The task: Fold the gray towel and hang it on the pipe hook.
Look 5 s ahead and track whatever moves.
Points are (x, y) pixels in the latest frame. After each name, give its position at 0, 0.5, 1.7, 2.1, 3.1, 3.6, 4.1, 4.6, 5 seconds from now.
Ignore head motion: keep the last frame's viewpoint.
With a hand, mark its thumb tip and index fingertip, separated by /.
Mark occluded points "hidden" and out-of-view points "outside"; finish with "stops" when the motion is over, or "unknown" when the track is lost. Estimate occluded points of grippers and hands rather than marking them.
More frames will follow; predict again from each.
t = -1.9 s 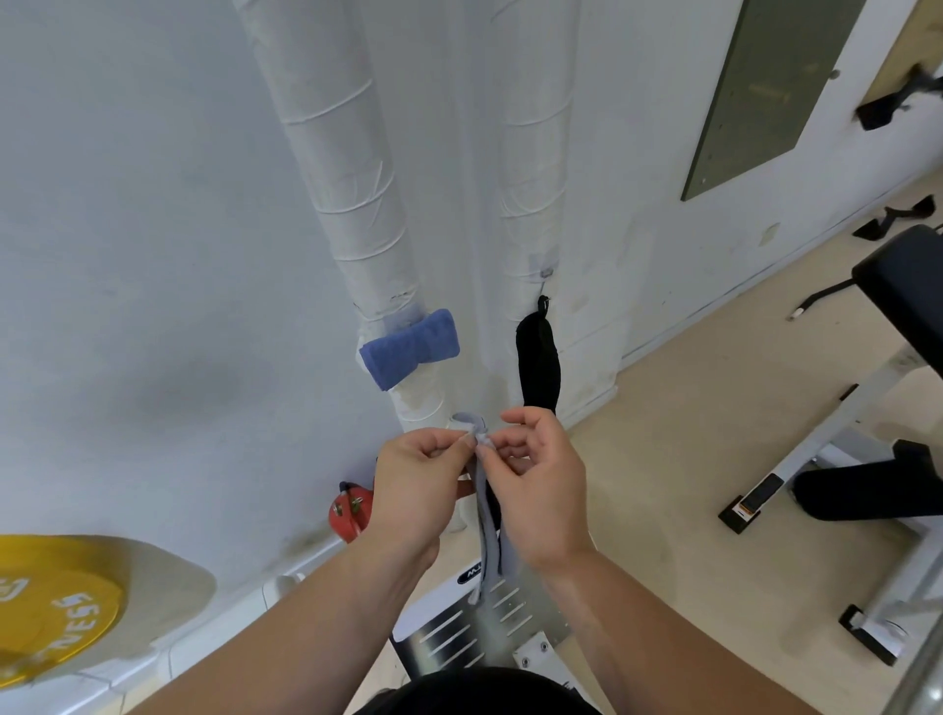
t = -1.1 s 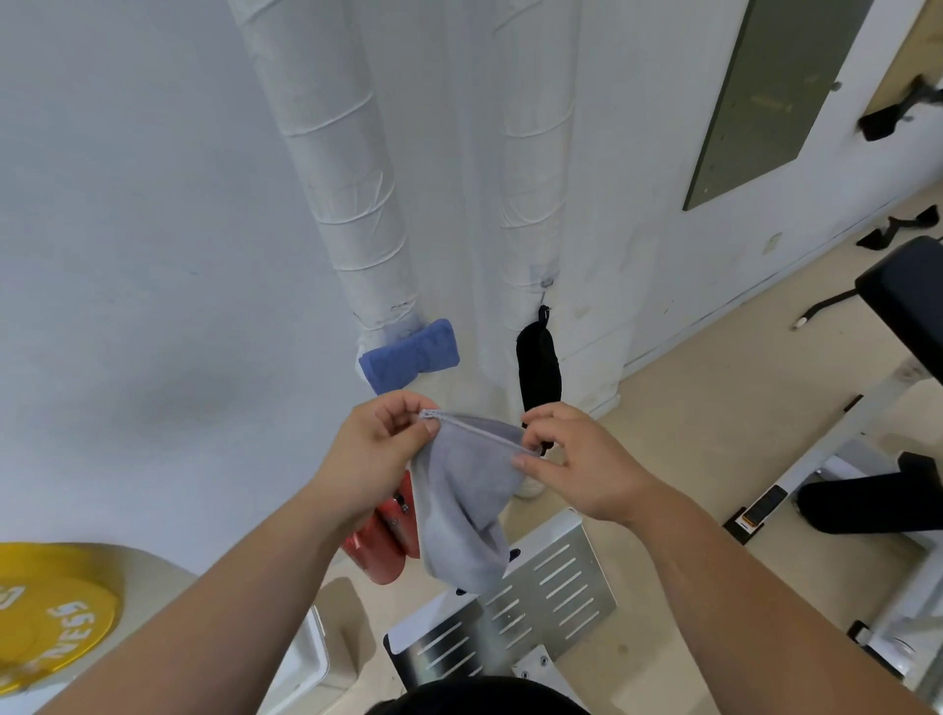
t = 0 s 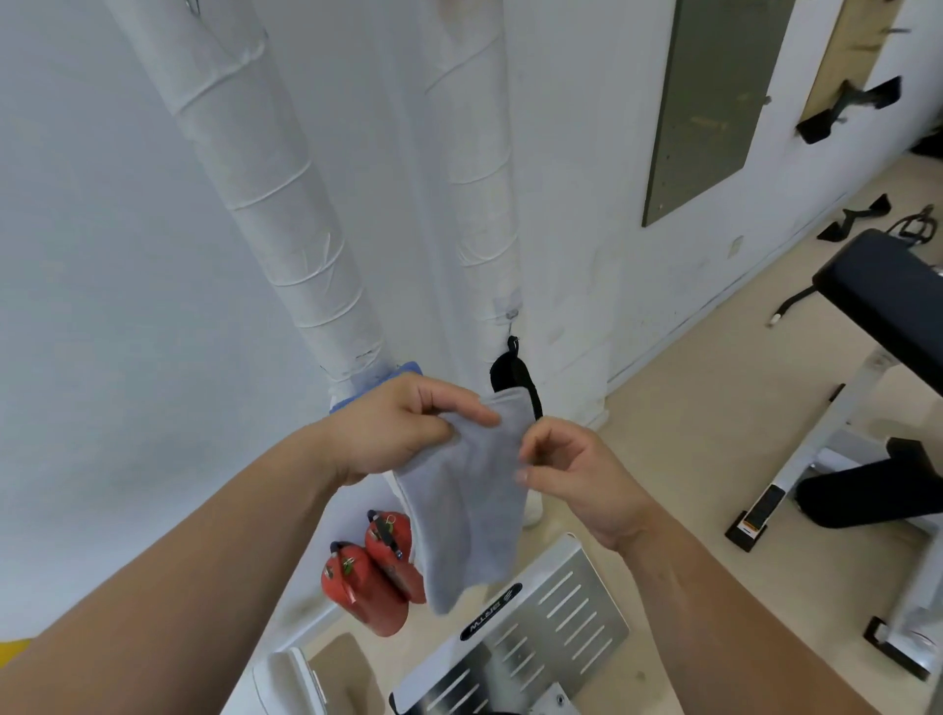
gray towel: (466, 498) (447, 477) (462, 514) (476, 514) (458, 482) (410, 428) (240, 183) outside outside
left hand: (440, 433)/(491, 422) (368, 414)/(409, 382) (401, 501)/(419, 454) (450, 506)/(480, 458) (410, 495)/(400, 431) (390, 448)/(383, 400) (255, 242)/(213, 142) (111, 24)/outside outside
right hand: (511, 479)/(518, 462) (503, 531)/(495, 514) (520, 509)/(512, 473) (476, 482)/(471, 440) (493, 410)/(498, 363) (460, 399)/(435, 396) (273, 245)/(246, 117) (208, 29)/outside outside

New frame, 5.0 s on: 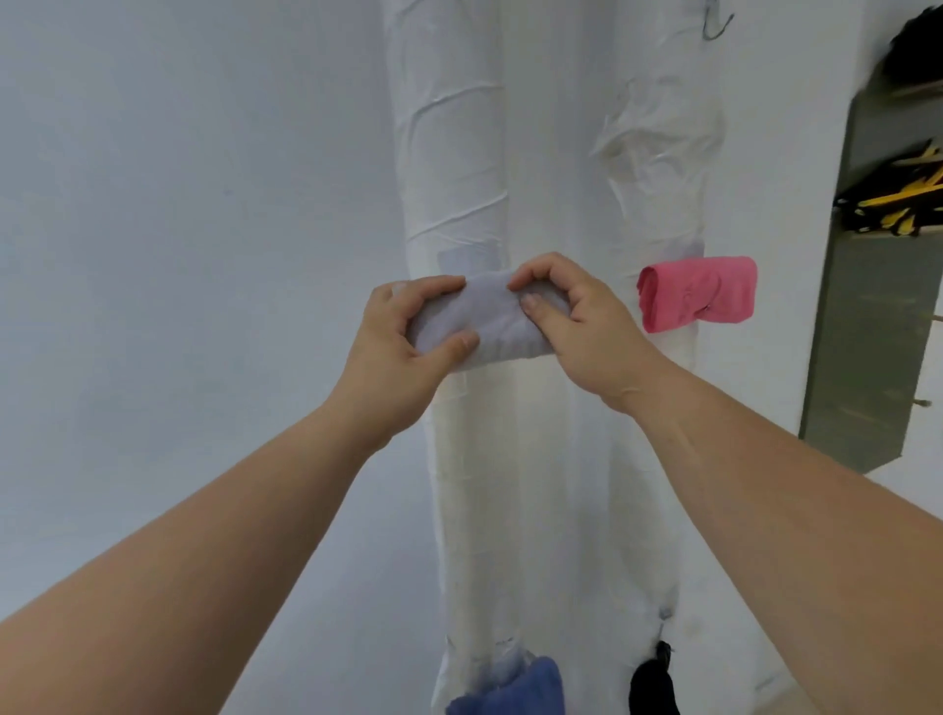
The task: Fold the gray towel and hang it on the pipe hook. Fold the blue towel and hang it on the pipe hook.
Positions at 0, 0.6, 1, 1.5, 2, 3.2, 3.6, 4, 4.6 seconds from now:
gray towel: (486, 317) (469, 301) (476, 319) (482, 318) (481, 312) (426, 343) hidden hidden hidden
left hand: (470, 335)/(460, 281) (461, 318)/(441, 270) (467, 339)/(444, 285) (468, 314)/(463, 269) (476, 325)/(457, 270) (458, 521)/(443, 420) outside unknown
right hand: (527, 297)/(515, 288) (496, 304)/(507, 278) (501, 327)/(515, 301) (509, 296)/(504, 262) (505, 300)/(506, 257) (512, 487)/(553, 405) outside unknown

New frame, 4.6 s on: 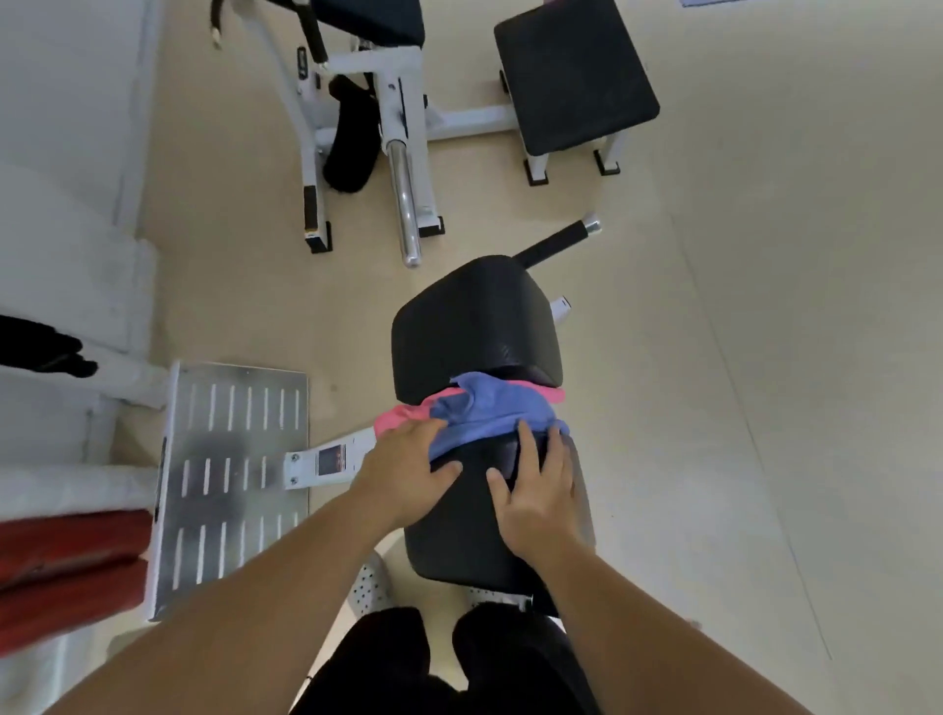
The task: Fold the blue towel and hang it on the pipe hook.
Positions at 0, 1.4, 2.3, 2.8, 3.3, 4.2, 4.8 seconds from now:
blue towel: (489, 411) (472, 442) outside outside outside outside outside
left hand: (461, 465)/(445, 429) (426, 380)/(428, 401) outside outside outside outside outside
right hand: (493, 466)/(525, 422) (528, 444)/(565, 414) outside outside outside outside outside

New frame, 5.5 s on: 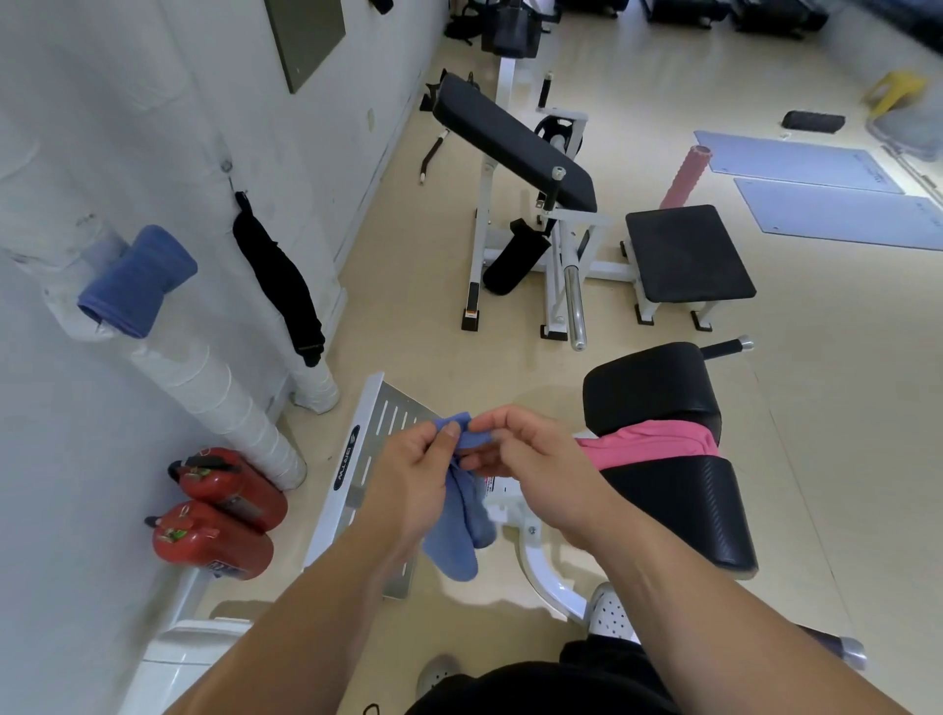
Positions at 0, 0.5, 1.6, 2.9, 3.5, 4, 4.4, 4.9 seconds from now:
blue towel: (460, 504) (470, 516) (432, 472) (382, 443) (429, 453) (472, 466) (475, 521) (474, 509)
left hand: (449, 426)/(477, 428) (455, 447)/(478, 471) (371, 404)/(384, 435) (280, 342)/(299, 374) (290, 409)/(299, 433) (369, 445)/(368, 461) (464, 454)/(466, 479) (454, 458)/(465, 463)
right hand: (502, 446)/(470, 437) (466, 465)/(466, 465) (479, 504)/(485, 509) (488, 451)/(504, 460) (559, 400)/(567, 378) (573, 414)/(581, 392) (481, 452)/(484, 429) (480, 472)/(478, 439)

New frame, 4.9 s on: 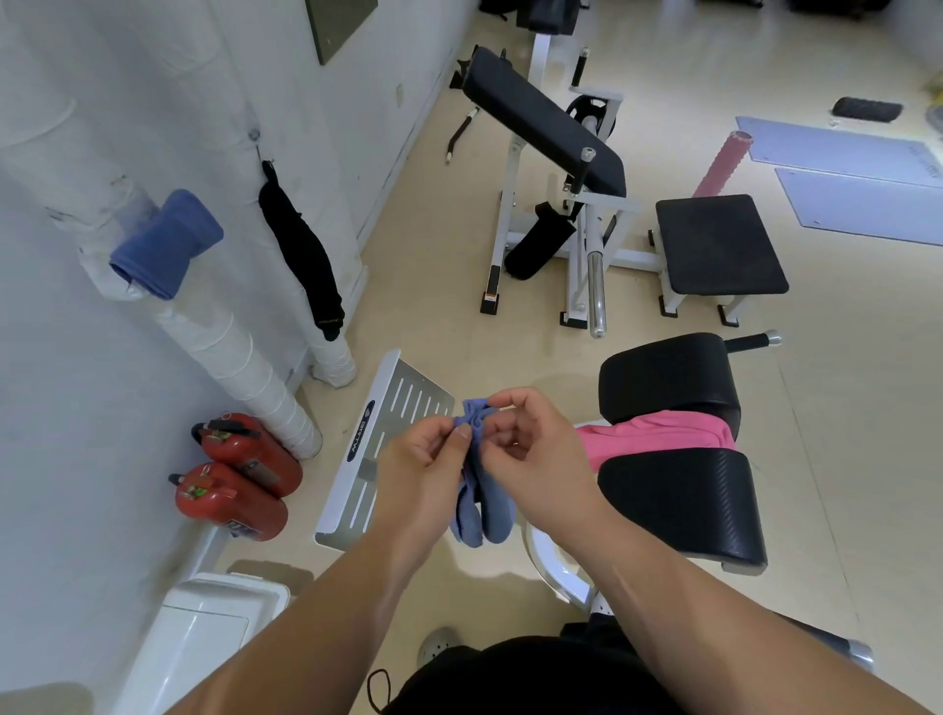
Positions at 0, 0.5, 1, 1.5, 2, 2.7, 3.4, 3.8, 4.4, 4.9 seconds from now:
blue towel: (480, 479) (459, 486) (447, 467) (490, 448) (504, 406) (453, 390) (487, 434) (492, 409) (478, 443) (464, 404)
left hand: (463, 429)/(474, 435) (438, 427)/(448, 428) (390, 414)/(405, 424) (470, 423)/(508, 350) (481, 367)/(549, 358) (329, 362)/(367, 313) (421, 444)/(447, 383) (490, 442)/(509, 390) (441, 434)/(473, 369) (413, 388)/(351, 320)
right hand: (488, 444)/(488, 410) (477, 467)/(484, 456) (507, 433)/(519, 436) (540, 368)/(551, 349) (541, 437)/(524, 419) (556, 433)/(539, 414) (538, 427)/(521, 391) (497, 412)/(489, 365) (498, 403)/(487, 331) (525, 350)/(526, 296)

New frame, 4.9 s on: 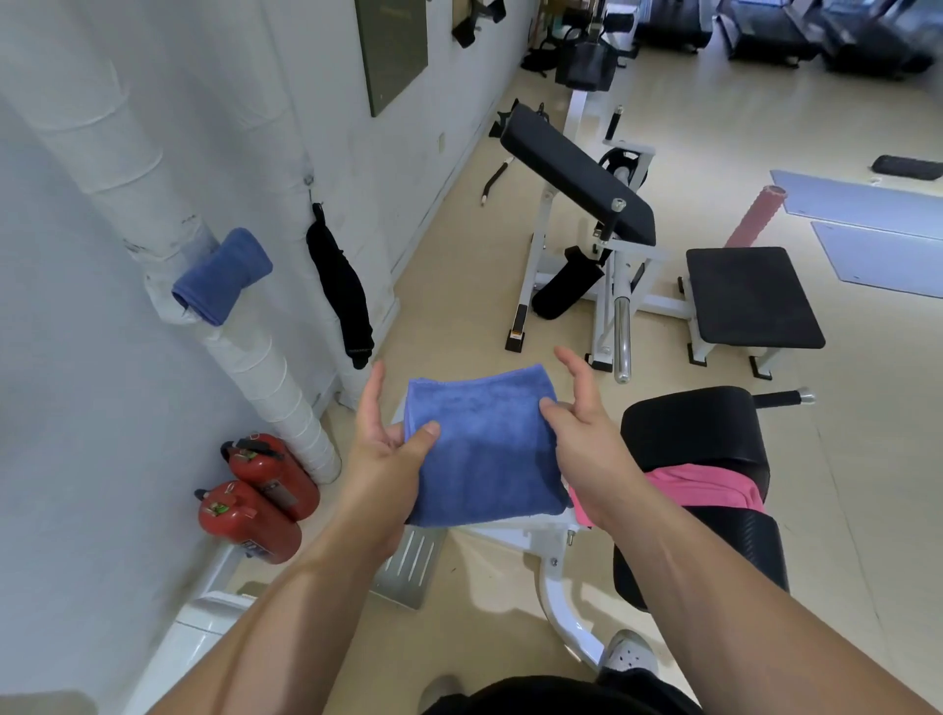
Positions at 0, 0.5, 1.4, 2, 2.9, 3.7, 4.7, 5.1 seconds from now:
blue towel: (483, 447) (376, 372) (234, 25) outside hidden hidden hidden hidden
left hand: (436, 427)/(383, 360) (352, 420)/(343, 334) (202, 38)/(185, 4) outside unknown
right hand: (545, 397)/(548, 346) (432, 356)/(399, 334) (266, 36)/(253, 3) outside unknown

